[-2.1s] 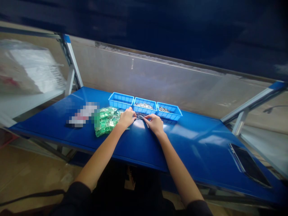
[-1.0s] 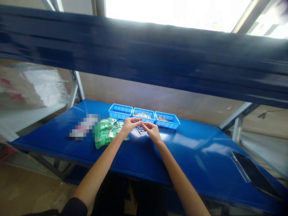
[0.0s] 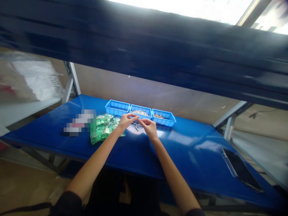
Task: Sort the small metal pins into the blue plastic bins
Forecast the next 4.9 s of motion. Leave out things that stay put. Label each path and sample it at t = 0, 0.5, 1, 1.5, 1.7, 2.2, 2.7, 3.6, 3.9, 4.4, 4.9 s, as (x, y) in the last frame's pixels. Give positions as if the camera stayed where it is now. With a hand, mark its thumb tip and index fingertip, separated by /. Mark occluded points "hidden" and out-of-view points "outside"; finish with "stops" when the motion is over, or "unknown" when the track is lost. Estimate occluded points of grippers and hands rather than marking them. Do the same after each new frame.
small metal pin: (139, 119) (146, 116) hidden hidden hidden hidden hidden hidden hidden hidden hidden
small metal pin: hidden hidden hidden hidden hidden hidden (136, 123) (141, 119) (141, 117) (140, 118) (143, 117)
left hand: (140, 117)/(138, 117) (141, 117)/(140, 117) (135, 113)/(136, 114) (134, 115)/(134, 118) (133, 113)/(134, 116) (131, 111)/(133, 114) (133, 112)/(133, 114) (142, 117)/(142, 119) (141, 115)/(139, 119) (143, 119)/(138, 122) (143, 118)/(138, 119)
right hand: (139, 120)/(139, 121) (147, 115)/(145, 116) (145, 116)/(145, 113) (140, 123)/(140, 122) (137, 127)/(138, 126) (138, 128)/(137, 126) (139, 125)/(136, 123) (141, 119)/(143, 115) (142, 117)/(143, 115) (142, 117)/(142, 117) (145, 116)/(141, 119)

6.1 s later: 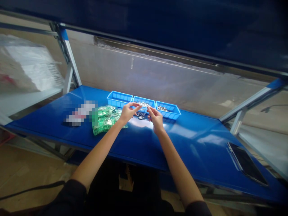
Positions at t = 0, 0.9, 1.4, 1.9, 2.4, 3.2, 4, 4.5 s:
small metal pin: hidden hidden hidden hidden (145, 114) (144, 108) (152, 108) hidden
right hand: (148, 108)/(147, 107) (149, 110)/(148, 110) (147, 110)/(146, 108) (146, 119)/(144, 119) (145, 114)/(145, 114) (145, 110)/(143, 111) (153, 107)/(150, 107) (145, 118)/(145, 116)

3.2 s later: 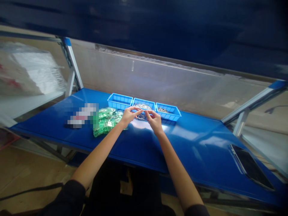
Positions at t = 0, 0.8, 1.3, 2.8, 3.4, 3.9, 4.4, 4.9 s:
small metal pin: (144, 110) (152, 110) hidden hidden hidden hidden hidden hidden
left hand: (144, 111)/(141, 111) (142, 110)/(143, 108) (139, 110)/(140, 108) (144, 113)/(143, 113) (139, 106)/(138, 105) (141, 108)/(139, 108) (137, 106)/(138, 106) (140, 109)/(138, 110)
right hand: (145, 112)/(143, 113) (153, 108)/(150, 109) (146, 119)/(145, 118) (146, 110)/(145, 113) (149, 110)/(147, 110) (148, 111)/(147, 112) (145, 116)/(143, 113) (141, 120)/(140, 118)

